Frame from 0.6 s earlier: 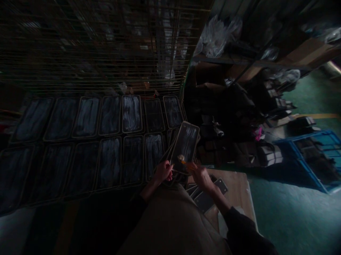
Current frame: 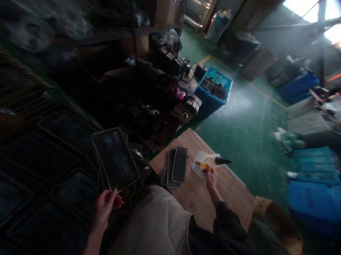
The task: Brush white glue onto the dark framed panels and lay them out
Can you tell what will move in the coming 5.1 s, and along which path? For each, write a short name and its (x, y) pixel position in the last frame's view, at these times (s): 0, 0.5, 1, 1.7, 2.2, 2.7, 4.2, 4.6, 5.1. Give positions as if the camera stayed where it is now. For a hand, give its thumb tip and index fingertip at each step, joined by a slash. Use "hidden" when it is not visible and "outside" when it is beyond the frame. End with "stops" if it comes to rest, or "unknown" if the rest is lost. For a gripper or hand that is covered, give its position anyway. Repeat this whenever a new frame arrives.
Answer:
orange-handled glue brush: (204, 166) (211, 168) (208, 167) (210, 171) (178, 164) (105, 146) (93, 143) (108, 181) (114, 151)
left hand: (119, 190)/(114, 194) (122, 191)/(115, 194) (123, 189)/(116, 194) (122, 189)/(116, 194) (117, 187)/(113, 194) (111, 189)/(111, 194) stops

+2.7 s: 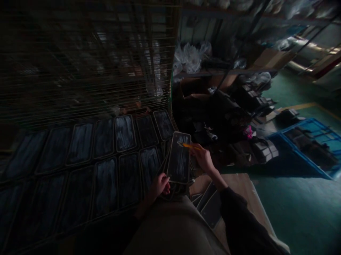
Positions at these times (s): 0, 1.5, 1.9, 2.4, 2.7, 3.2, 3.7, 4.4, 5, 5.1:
orange-handled glue brush: (190, 146) (180, 139) (176, 169) (189, 152) (190, 153) (186, 173) (183, 143) (192, 137) (186, 153) (186, 142)
right hand: (193, 149)/(190, 145) (181, 141)/(179, 138) (179, 175)/(175, 171) (193, 153)/(190, 152) (191, 156)/(188, 153) (190, 173)/(186, 172) (187, 143)/(186, 143) (196, 136)/(193, 137) (189, 153)/(186, 152) (189, 145)/(186, 143)

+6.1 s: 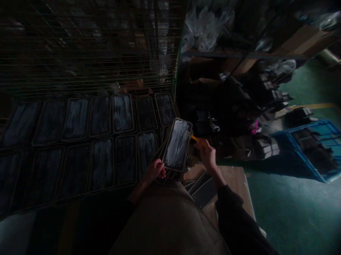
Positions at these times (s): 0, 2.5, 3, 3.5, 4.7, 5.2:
orange-handled glue brush: (196, 139) hidden hidden (184, 147) (216, 167) (207, 158)
dark framed panel: (177, 145) (30, 181) (33, 176) stops
left hand: (166, 163)/(162, 165) outside unknown

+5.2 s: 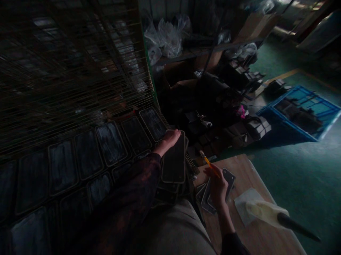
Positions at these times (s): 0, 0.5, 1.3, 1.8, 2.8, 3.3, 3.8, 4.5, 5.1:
orange-handled glue brush: (209, 164) (205, 161) (186, 148) (184, 140) (181, 145) (177, 169) (173, 142) (180, 163) (180, 144)
right hand: (213, 173)/(211, 166) (208, 171)/(208, 164) (190, 155)/(188, 149) (186, 145)/(183, 142) (185, 146)/(182, 145) (181, 172)/(177, 171) (174, 146)/(171, 143) (186, 164)/(182, 163) (185, 145)/(183, 144)

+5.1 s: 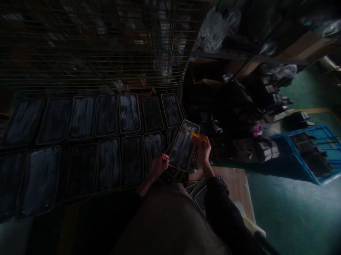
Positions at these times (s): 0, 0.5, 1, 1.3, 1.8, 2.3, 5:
orange-handled glue brush: (197, 135) (199, 129) (201, 138) (197, 152) (198, 161) (201, 153) hidden
dark framed panel: (183, 146) (183, 147) (183, 146) (184, 146) (184, 146) (183, 145) (65, 177)
left hand: (167, 161)/(168, 158) (167, 161)/(168, 158) (167, 161)/(168, 158) (167, 161)/(168, 158) (168, 161)/(168, 158) (168, 161)/(168, 158) (47, 206)/(50, 205)
right hand: (201, 138)/(198, 137) (202, 131)/(199, 129) (204, 141)/(201, 138) (202, 158)/(199, 153) (204, 161)/(200, 159) (207, 156)/(204, 154) unknown

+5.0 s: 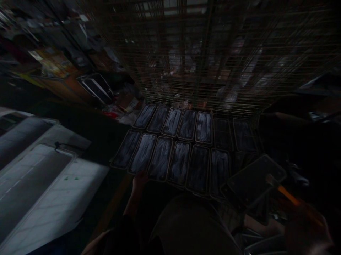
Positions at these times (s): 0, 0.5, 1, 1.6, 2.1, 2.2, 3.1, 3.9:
orange-handled glue brush: hidden (267, 183) (239, 176) (256, 183) (255, 184) (255, 184) (252, 187) outside
left hand: (149, 173)/(148, 173) (168, 173)/(167, 170) (215, 182)/(214, 182) (228, 190)/(227, 189) (225, 194)/(227, 192) (224, 194)/(227, 192) (226, 190)/(225, 191) (233, 198)/(224, 202)

